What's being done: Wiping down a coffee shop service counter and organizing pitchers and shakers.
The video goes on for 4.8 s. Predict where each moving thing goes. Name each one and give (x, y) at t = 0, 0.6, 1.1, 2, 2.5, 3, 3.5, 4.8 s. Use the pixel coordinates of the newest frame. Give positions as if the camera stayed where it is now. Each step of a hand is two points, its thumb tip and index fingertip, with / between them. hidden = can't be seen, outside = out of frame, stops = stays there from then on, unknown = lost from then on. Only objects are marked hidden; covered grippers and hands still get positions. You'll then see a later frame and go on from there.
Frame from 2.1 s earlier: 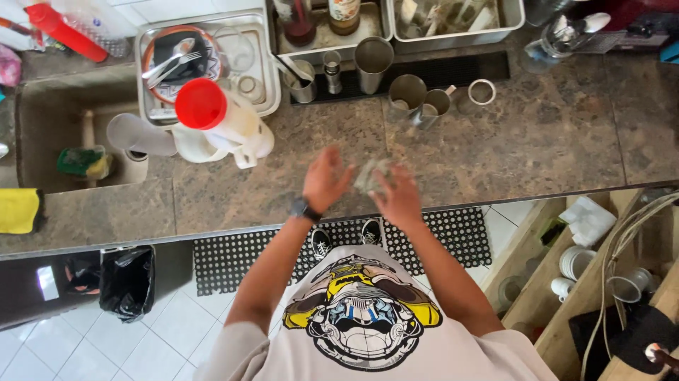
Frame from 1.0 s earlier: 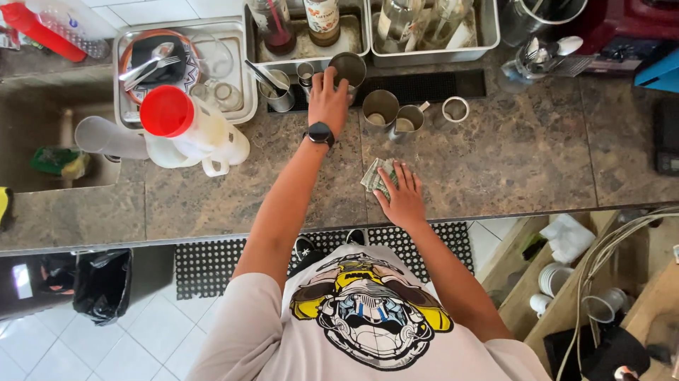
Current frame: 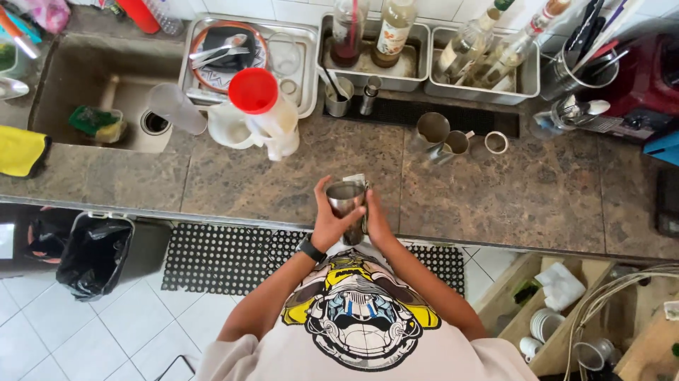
tall steel shaker tin: (347, 207) (314, 213) (310, 208) (320, 201) (320, 205) (331, 208) (331, 202) (320, 198)
small grey-green cloth: (360, 193) (336, 217) (331, 206) (343, 201) (340, 203) (354, 201) (357, 196) (344, 203)
left hand: (364, 209)/(329, 177) (322, 199)/(311, 184) (316, 193)/(301, 184) (325, 186)/(312, 176) (333, 182)/(307, 176) (341, 200)/(319, 176) (344, 201)/(322, 177) (323, 193)/(308, 169)
right hand: (368, 191)/(363, 186) (328, 223)/(341, 200) (323, 210)/(338, 187) (332, 203)/(349, 186) (333, 212)/(340, 184) (349, 198)/(352, 171) (347, 196)/(356, 178) (342, 205)/(350, 183)

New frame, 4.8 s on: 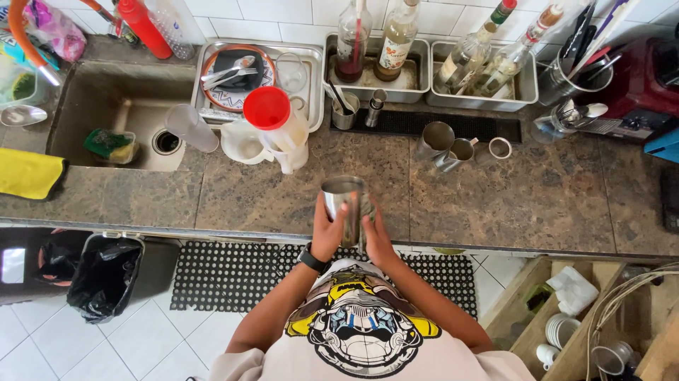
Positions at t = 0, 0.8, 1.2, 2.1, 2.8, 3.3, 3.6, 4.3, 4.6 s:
tall steel shaker tin: (343, 206) (349, 196) (342, 199) (352, 215) (361, 220) (354, 218) (344, 213) (363, 203) (352, 200)
small grey-green cloth: (365, 212) (366, 234) (372, 221) (372, 216) (378, 203) (375, 206) (367, 210) (387, 218) (378, 201)
left hand: (343, 204)/(327, 181) (361, 209)/(329, 178) (355, 209)/(325, 183) (362, 212)/(335, 189) (372, 225)/(353, 198) (364, 214)/(333, 197) (348, 201)/(319, 191) (367, 216)/(336, 187) (359, 210)/(334, 192)
right hand: (364, 213)/(369, 193) (378, 209)/(361, 217) (372, 205)/(389, 204) (364, 218)/(376, 190) (381, 200)/(368, 198) (368, 206)/(362, 197) (355, 210)/(360, 194) (401, 200)/(387, 196) (379, 207)/(375, 187)

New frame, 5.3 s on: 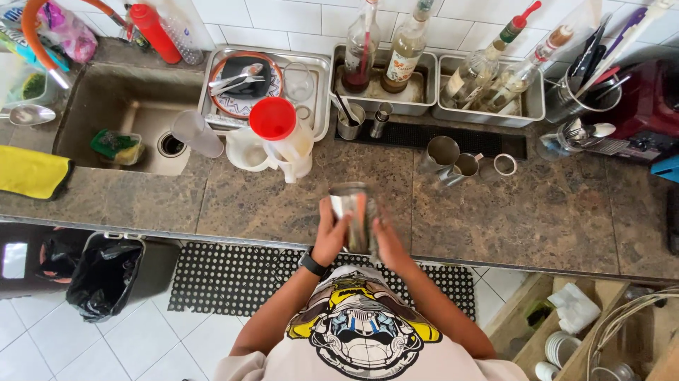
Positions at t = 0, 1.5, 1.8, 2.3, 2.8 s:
tall steel shaker tin: (351, 215) (372, 226) (369, 224) (371, 220) (395, 238)
small grey-green cloth: (372, 224) (384, 234) (385, 237) (382, 244) hidden
left hand: (349, 213)/(339, 195) (381, 234)/(360, 212) (386, 242)/(358, 209) (384, 233)/(360, 203) (398, 274)/(390, 208)
right hand: (373, 211)/(371, 190) (398, 203)/(374, 204) (388, 202)/(385, 204) (384, 208)/(371, 228) (385, 216)/(369, 224)

